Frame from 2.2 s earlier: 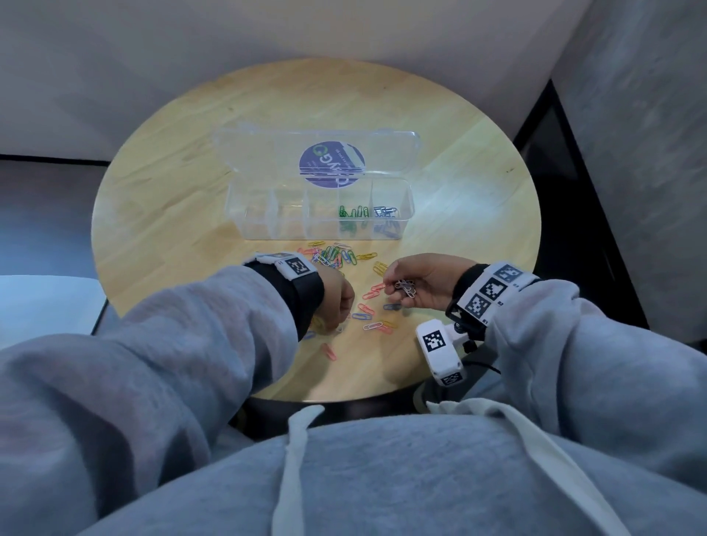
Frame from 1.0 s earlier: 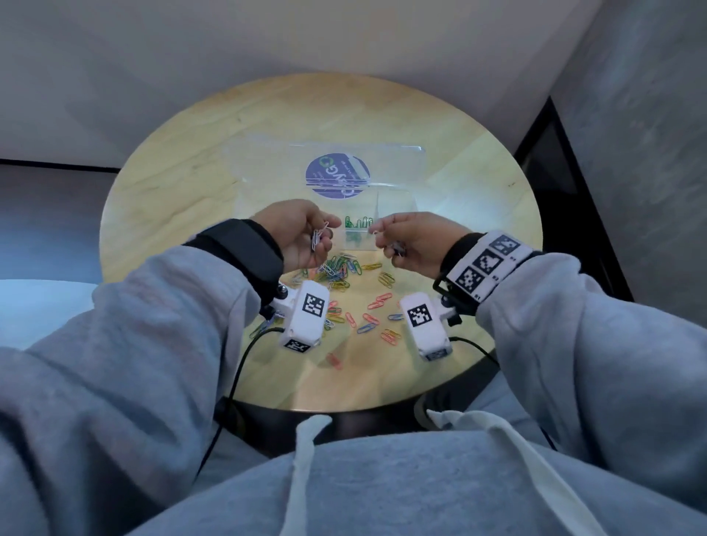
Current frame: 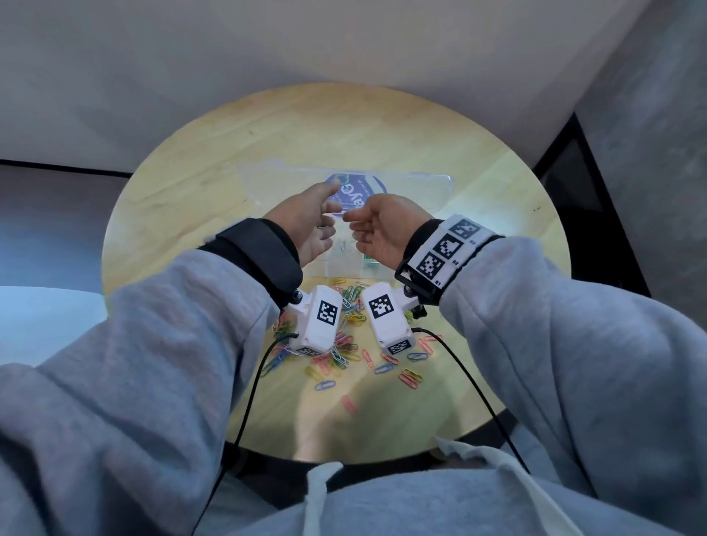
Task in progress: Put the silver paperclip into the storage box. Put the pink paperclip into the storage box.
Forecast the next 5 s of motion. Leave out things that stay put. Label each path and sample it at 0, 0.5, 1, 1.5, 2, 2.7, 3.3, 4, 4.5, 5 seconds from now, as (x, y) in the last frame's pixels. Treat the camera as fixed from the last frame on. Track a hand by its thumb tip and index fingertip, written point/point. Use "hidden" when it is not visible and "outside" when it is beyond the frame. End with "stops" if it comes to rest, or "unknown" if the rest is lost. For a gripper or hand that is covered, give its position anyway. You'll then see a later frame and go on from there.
bunch of silver paperclips: (370, 251) (346, 250) stops
left hand: (340, 185)/(346, 212) (391, 317)/(397, 304) (390, 359)/(402, 325) (399, 347)/(395, 336) (393, 349)/(393, 350) (391, 346)/(384, 342) (369, 298)/(378, 303) (385, 311)/(383, 315) (373, 362)/(375, 352) (364, 360)/(363, 359)
right hand: (356, 220)/(344, 217) (405, 278)/(398, 278) (426, 339)/(442, 336) (428, 334)/(437, 338) (424, 342)/(430, 341) (424, 346)/(430, 342) (434, 343)/(430, 340) (403, 362)/(403, 362) (400, 383)/(404, 369) (409, 366)/(408, 370)

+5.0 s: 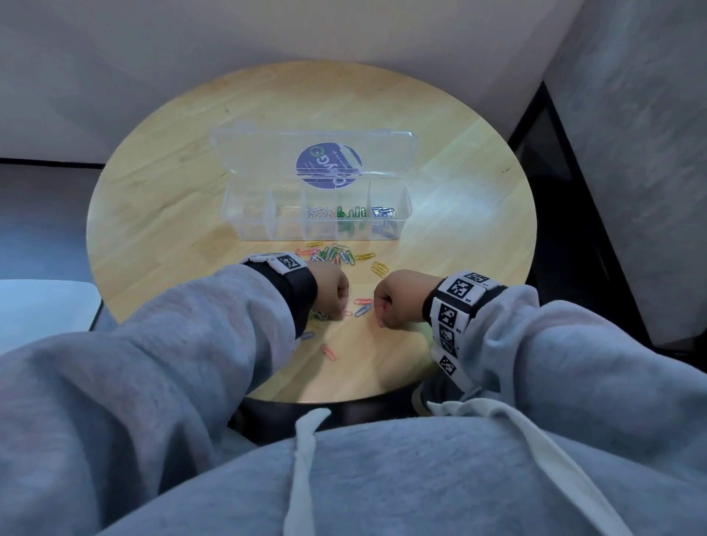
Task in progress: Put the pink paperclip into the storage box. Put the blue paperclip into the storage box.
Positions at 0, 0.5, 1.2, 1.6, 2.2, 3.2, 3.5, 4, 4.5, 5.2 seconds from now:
bunch of pink paperclips: hidden hidden hidden hidden hidden (267, 213) (261, 206) (289, 211) stops
bunch of pink paperclips: hidden (410, 295) (406, 288) (405, 284) (406, 282) (334, 218) (329, 209) (291, 211) stops
left hand: (341, 312)/(339, 309) (347, 273)/(345, 262) (333, 336)/(340, 325) (332, 354)/(338, 353) (345, 280)/(342, 275) (273, 178)/(284, 192) (262, 166)/(274, 186) (276, 143)/(293, 167) (364, 294)/(362, 284) (364, 297)/(361, 294)
right hand: (383, 315)/(383, 320) (383, 257)/(401, 279) (384, 318)/(384, 319) (390, 283)/(397, 274) (385, 265)/(388, 268) (336, 232)/(330, 224) (320, 199)/(309, 187) (307, 189)/(288, 181) (412, 292)/(410, 295) (392, 298)/(393, 300)

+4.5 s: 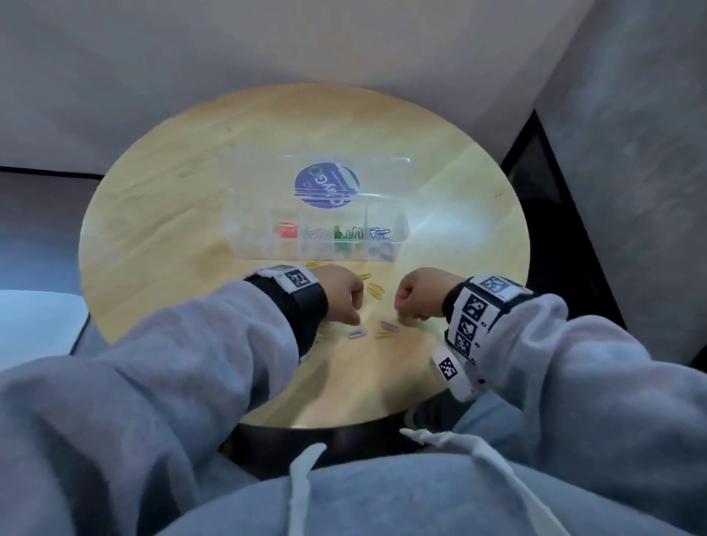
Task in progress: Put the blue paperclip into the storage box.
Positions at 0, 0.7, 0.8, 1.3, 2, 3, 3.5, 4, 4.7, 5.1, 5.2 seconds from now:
bunch of blue paperclips: hidden hidden hidden (279, 293) hidden (253, 293) hidden hidden (201, 297) hidden hidden
bunch of blue paperclips: hidden hidden hidden (364, 299) hidden hidden hidden (345, 301) hidden hidden hidden
left hand: (359, 316)/(358, 305) (360, 320)/(357, 316) (351, 306)/(347, 299) (288, 286)/(294, 291) (301, 352)/(299, 345) (271, 285)/(271, 288) (284, 326)/(288, 320) (285, 330)/(286, 329) (214, 286)/(234, 282) (238, 313)/(233, 317) (243, 327)/(239, 328)
right hand: (408, 315)/(406, 318) (388, 320)/(389, 322) (388, 319)/(388, 320) (357, 295)/(349, 294) (345, 279)/(332, 276) (351, 291)/(349, 290) (347, 286)/(348, 291) (340, 292)/(330, 288) (292, 302)/(286, 300) (267, 324)/(265, 317) (266, 331)/(263, 322)

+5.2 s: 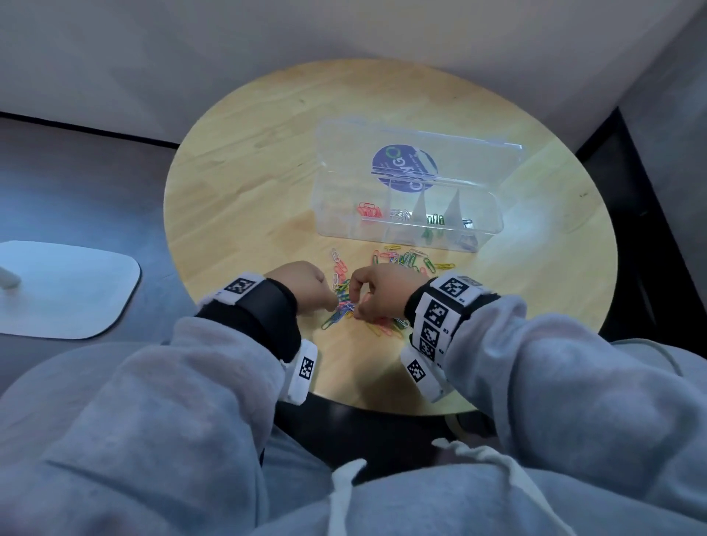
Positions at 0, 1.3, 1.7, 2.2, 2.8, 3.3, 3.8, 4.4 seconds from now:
left hand: (333, 304)/(328, 305) (334, 322)/(342, 315) (341, 305)/(336, 304) (332, 269)/(355, 270) (333, 281)/(344, 278) (340, 291)/(348, 290) (319, 276)/(312, 276) (336, 284)/(340, 280)
right hand: (355, 310)/(353, 302) (402, 264)/(410, 258) (393, 280)/(385, 280) (386, 290)/(380, 282) (390, 280)/(397, 277) (402, 270)/(393, 268) (369, 286)/(378, 283) (359, 296)/(353, 298)

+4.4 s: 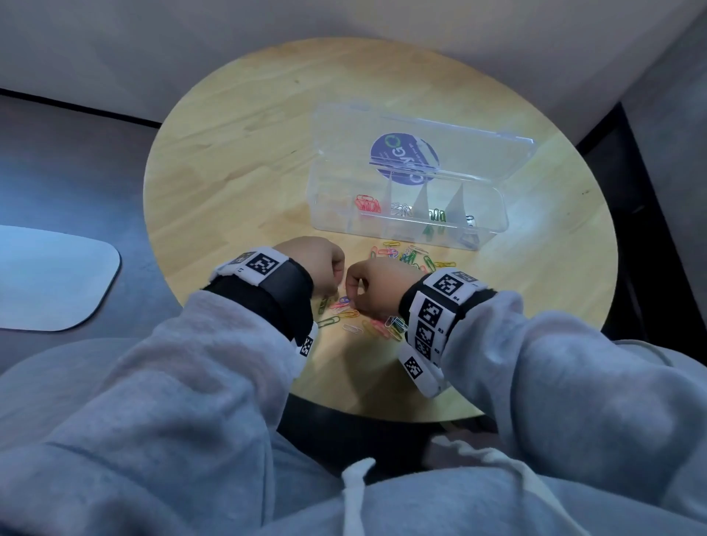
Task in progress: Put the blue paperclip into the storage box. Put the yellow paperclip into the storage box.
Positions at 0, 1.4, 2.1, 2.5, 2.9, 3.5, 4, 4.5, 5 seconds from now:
bunch of blue paperclips: hidden hidden (414, 227) (471, 219) stops
bunch of blue paperclips: hidden (412, 285) (492, 234) (477, 220) stops
bunch of yellow paperclips: hidden hidden hidden hidden hidden hidden (464, 316) (466, 321) (484, 307)
left hand: (332, 282)/(337, 279) (346, 273)/(343, 273) (442, 211)/(451, 211) (495, 181)/(502, 185) (491, 217)/(505, 220) (444, 262)/(437, 264) (440, 277)/(433, 274) (442, 277)/(455, 273) (404, 257)/(421, 260)
right hand: (356, 296)/(350, 298) (398, 276)/(407, 273) (506, 220)/(496, 212) (516, 193)/(527, 180) (510, 238)/(505, 237) (469, 328)/(450, 287) (471, 319)/(458, 316) (478, 312)/(469, 316) (475, 317)/(465, 318)

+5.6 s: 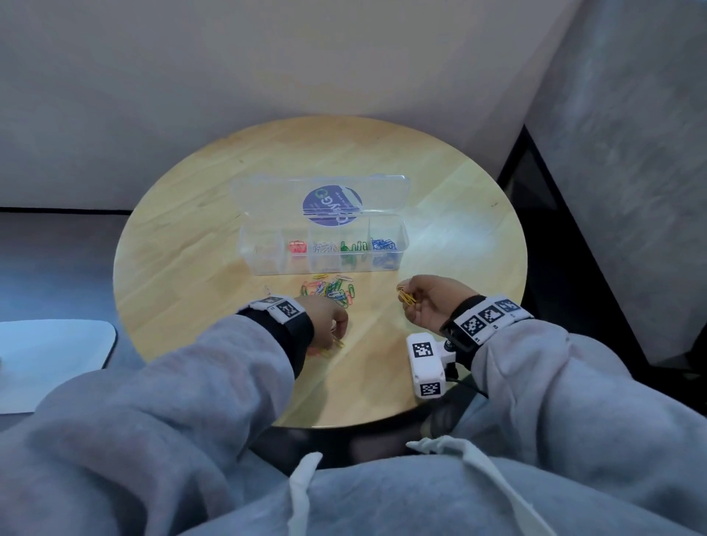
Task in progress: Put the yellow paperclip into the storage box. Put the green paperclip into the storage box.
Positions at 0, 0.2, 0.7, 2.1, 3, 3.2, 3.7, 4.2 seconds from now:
bunch of yellow paperclips: hidden hidden hidden hidden (266, 271) (244, 252) (262, 247) (262, 247)
bunch of yellow paperclips: (407, 297) (417, 297) (414, 304) (418, 301) (358, 274) (326, 251) (267, 248) (267, 248)
left hand: (331, 340)/(340, 335) (340, 343)/(340, 336) (330, 315)/(331, 315) (330, 312)/(328, 310) (270, 245)/(278, 253) (238, 212)/(252, 230) (230, 181)/(253, 212) (249, 277)/(255, 282)
right hand: (406, 293)/(403, 290) (414, 295)/(411, 291) (410, 294)/(411, 292) (404, 279)/(400, 288) (345, 264)/(329, 263) (317, 244)/(295, 240) (264, 221)/(263, 219) (302, 256)/(285, 254)

